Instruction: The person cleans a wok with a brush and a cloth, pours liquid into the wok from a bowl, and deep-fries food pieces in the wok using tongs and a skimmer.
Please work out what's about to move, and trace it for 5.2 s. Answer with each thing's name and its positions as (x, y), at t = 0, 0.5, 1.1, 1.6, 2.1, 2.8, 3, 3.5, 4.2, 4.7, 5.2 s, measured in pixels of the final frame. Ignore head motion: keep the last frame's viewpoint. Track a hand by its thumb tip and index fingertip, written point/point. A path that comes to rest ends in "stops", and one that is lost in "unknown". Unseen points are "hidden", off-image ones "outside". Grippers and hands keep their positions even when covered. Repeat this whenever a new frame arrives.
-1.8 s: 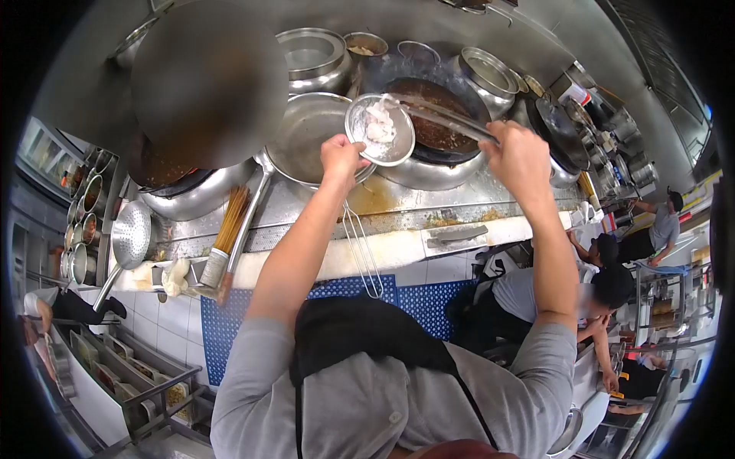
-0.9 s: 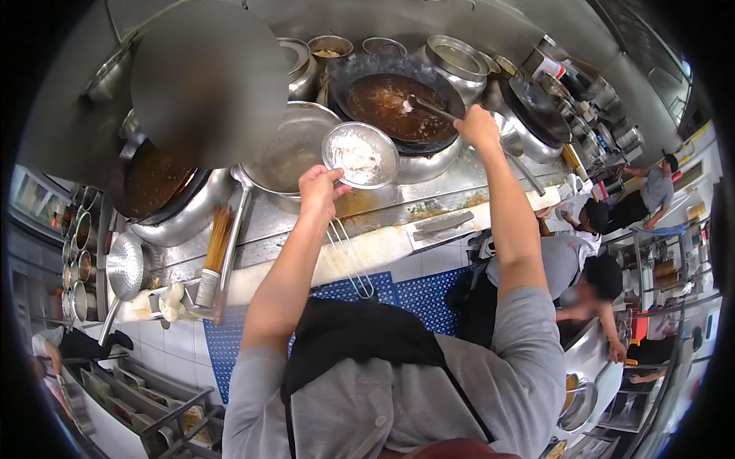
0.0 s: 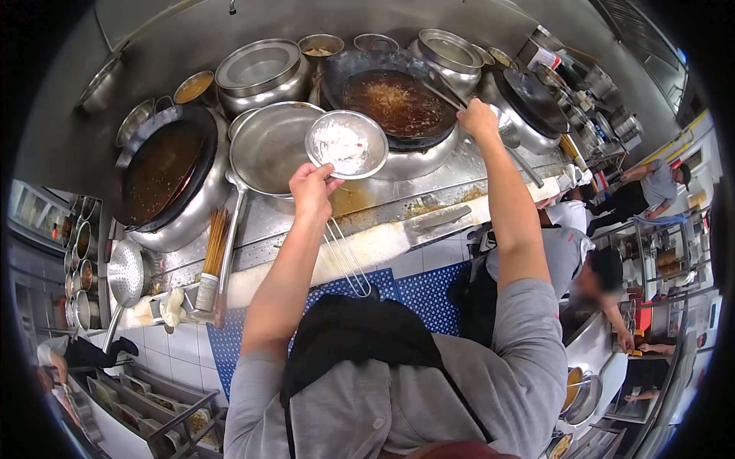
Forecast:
small round metal sieve: (347, 145) (336, 134) (332, 127) (354, 139) (350, 146) (328, 130) (334, 131) (352, 139) (334, 139) (331, 132) (338, 133)
long metal tongs: (446, 94) (392, 132) (402, 115) (427, 104) (436, 107) (390, 126) (398, 121) (428, 96) (424, 101) (385, 119) (408, 91)
flour-coated food pieces: (340, 146) (328, 134) (336, 112) (360, 152) (354, 158) (329, 133) (335, 134) (352, 139) (335, 139) (331, 131) (339, 135)
left hand: (330, 163)/(325, 169) (325, 156)/(319, 164) (324, 144)/(315, 152) (342, 154)/(335, 156) (335, 162)/(328, 165) (319, 152)/(311, 161) (324, 147)/(315, 157) (337, 154)/(330, 158) (323, 158)/(317, 162) (321, 153)/(314, 163) (326, 149)/(319, 153)
right hand: (462, 113)/(472, 112) (442, 148)/(449, 136) (456, 150)/(464, 133) (470, 136)/(480, 126) (452, 128)/(467, 127) (439, 145)/(449, 136) (441, 145)/(449, 133) (465, 127)/(476, 117) (449, 119)/(464, 115) (435, 138)/(446, 129) (453, 118)/(464, 109)

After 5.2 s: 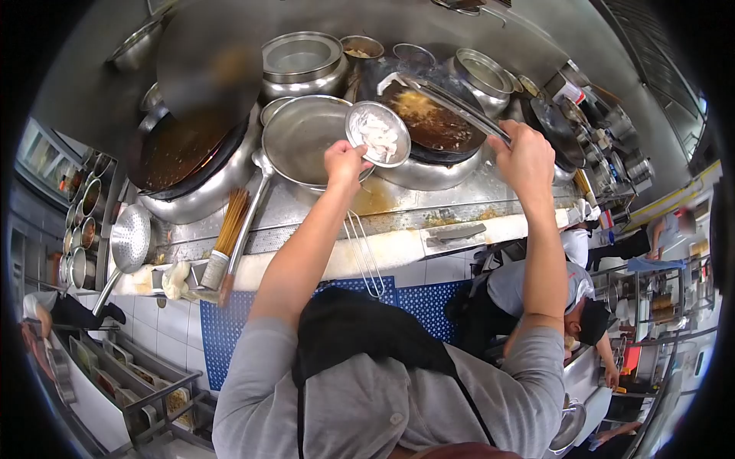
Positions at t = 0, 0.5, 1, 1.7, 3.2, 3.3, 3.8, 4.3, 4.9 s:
small round metal sieve: (378, 134) (378, 141) (382, 139) (393, 129) (403, 136) (402, 137) (405, 140) (407, 144) (394, 140)
long metal tongs: (457, 107) (458, 110) (451, 131) (467, 117) (473, 143) (471, 124) (478, 127) (493, 108) (475, 118)
flour-coated food pieces: (378, 137) (379, 144) (383, 140) (397, 136) (406, 136) (408, 141) (410, 145) (411, 150) (398, 144)
left hand: (363, 147)/(357, 150) (364, 156)/(357, 160) (368, 155)/(359, 162) (377, 141)/(371, 143) (389, 151)/(380, 153) (389, 149)/(380, 151) (390, 153)/(383, 154) (390, 156)/(381, 157) (374, 154)/(367, 156)
right hand: (494, 139)/(505, 133) (480, 140)/(492, 139) (488, 158)/(500, 152) (499, 152)/(508, 144) (505, 168)/(516, 166) (507, 164)/(519, 161) (515, 161)/(526, 155) (529, 144)/(539, 137) (494, 136)/(503, 135)

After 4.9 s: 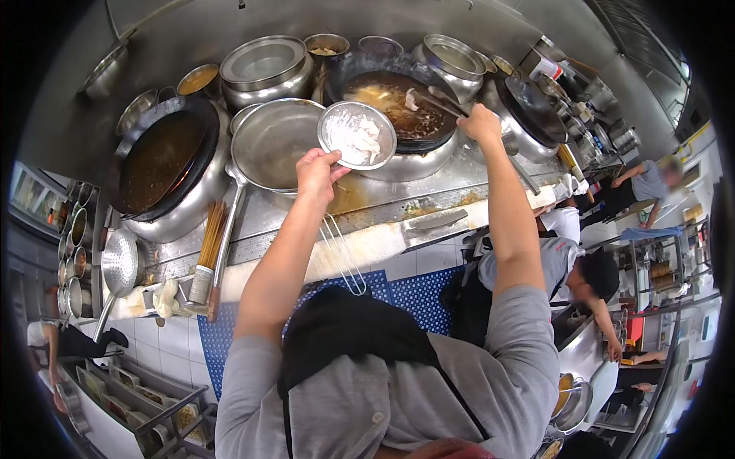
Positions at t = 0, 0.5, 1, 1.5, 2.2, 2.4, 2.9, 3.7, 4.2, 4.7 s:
small round metal sieve: (357, 135) (351, 141) (344, 139) (337, 129) (342, 134) (338, 131) (340, 127) (371, 136) (353, 126) (334, 117)
long metal tongs: (442, 102) (448, 104) (455, 102) (397, 125) (436, 115) (443, 96) (400, 124) (430, 91) (427, 72) (393, 123)
flour-coated food pieces: (362, 139) (358, 140) (358, 137) (351, 127) (353, 141) (351, 137) (349, 122) (373, 147) (360, 135) (347, 119)
left hand: (338, 152)/(331, 155) (337, 156)/(331, 158) (332, 155)/(325, 158) (328, 151)/(321, 159) (332, 152)/(326, 157) (332, 149)/(324, 157) (333, 147)/(325, 157) (353, 151)/(347, 152) (341, 142)/(335, 144) (328, 140)/(322, 148)
right hand: (463, 118)/(473, 117) (473, 124)/(481, 120) (477, 122)/(489, 117) (442, 143)/(450, 130) (458, 133)/(471, 131) (462, 123)/(479, 122) (442, 145)/(452, 136) (451, 105)/(457, 101) (442, 92)/(456, 92) (435, 140)/(448, 133)

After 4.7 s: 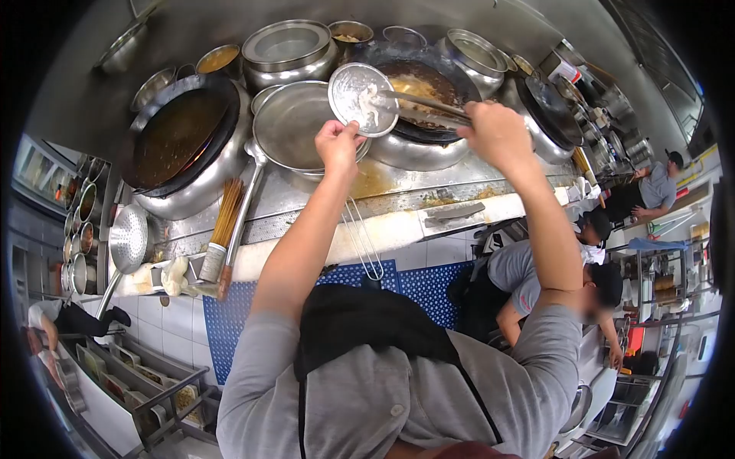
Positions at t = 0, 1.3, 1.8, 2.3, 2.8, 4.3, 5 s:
small round metal sieve: (363, 100) (386, 107) (428, 126) (427, 267) (456, 444) hidden hidden
long metal tongs: (425, 109) (500, 102) (492, 181) (490, 188) stops
large mesh skimmer with wire handle: (304, 126) (304, 126) (304, 126) (304, 126) (304, 126) (417, 60) (425, 50)
flour-coated food pieces: (369, 106) (410, 91) (410, 91) (410, 91) (410, 91) (398, 91) (391, 89)
left hand: (356, 122)/(350, 130) (365, 126)/(361, 130) (401, 140)/(397, 138) (394, 246)/(393, 243) (369, 310)/(372, 312) (275, 289)/(278, 290) (212, 291)/(207, 285)
right hand: (465, 129)/(478, 123) (513, 130)/(520, 133) (501, 206)/(507, 202) (433, 303)/(428, 308) (441, 442)/(440, 437) (425, 137)/(420, 139) (455, 160)/(449, 153)

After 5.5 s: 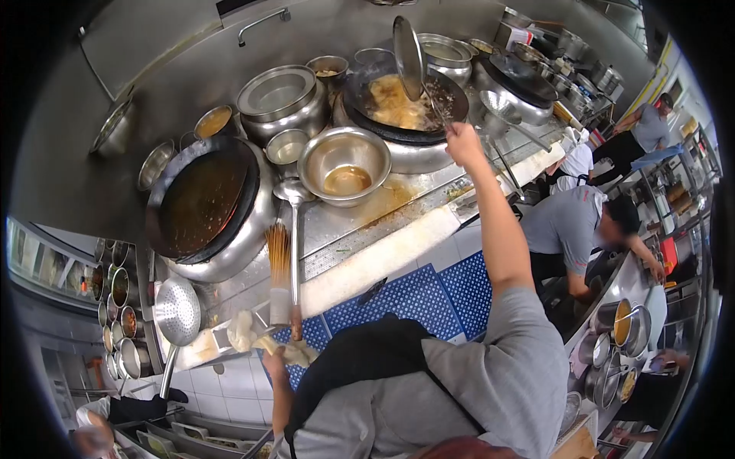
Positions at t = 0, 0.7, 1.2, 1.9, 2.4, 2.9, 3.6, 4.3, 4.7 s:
large mesh skimmer with wire handle: (409, 57) (409, 58) (413, 78) (412, 104) stops
bundled cream cloth: (241, 330) (241, 330) (241, 330) (241, 330) (219, 309) (241, 288) (252, 336) (269, 353) (315, 375)
stained beige rag: (289, 351) (284, 348) (283, 352) (277, 342) (268, 340) stops
left hand: (282, 348)/(279, 344) (289, 352)/(281, 343) (296, 353)/(291, 350) (293, 357)/(285, 355) (198, 292)/(193, 280) (223, 294)/(215, 283) (232, 342)/(223, 331) (266, 375)/(273, 352) (319, 392)/(326, 385)
right hand: (448, 133)/(444, 131) (454, 124)/(452, 122) (441, 133)/(443, 135) (394, 231)/(399, 210) (389, 384)/(394, 384) (357, 398)/(361, 397) (250, 335)/(236, 330) (264, 356)/(261, 352) (383, 428)/(385, 432)

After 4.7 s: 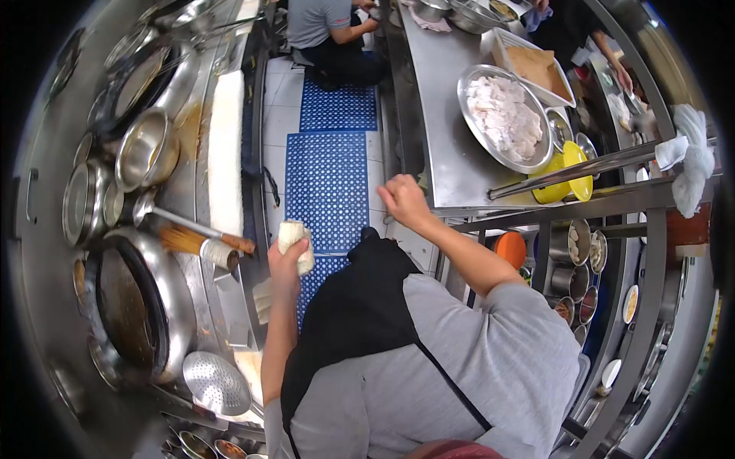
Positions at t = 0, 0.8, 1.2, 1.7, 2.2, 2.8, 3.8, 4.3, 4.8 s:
bundled cream cloth: (295, 244) (388, 183) (306, 262) (303, 257) (305, 301) (300, 311) (277, 328) (352, 183) (389, 155)
left hand: (305, 239)/(302, 230) (393, 181)/(388, 178) (308, 257)/(305, 258) (303, 257)/(294, 255) (303, 304)/(301, 305) (297, 319)/(293, 315) (249, 344)/(271, 323) (359, 188)/(356, 166) (398, 156)/(382, 148)
right hand: (380, 191)/(389, 194) (449, 178)/(452, 183) (457, 222)/(464, 224) (403, 184)/(409, 180) (398, 196)/(409, 189) (394, 195)/(408, 190) (391, 187)/(407, 186) (406, 178)/(419, 182) (431, 174)/(438, 170)

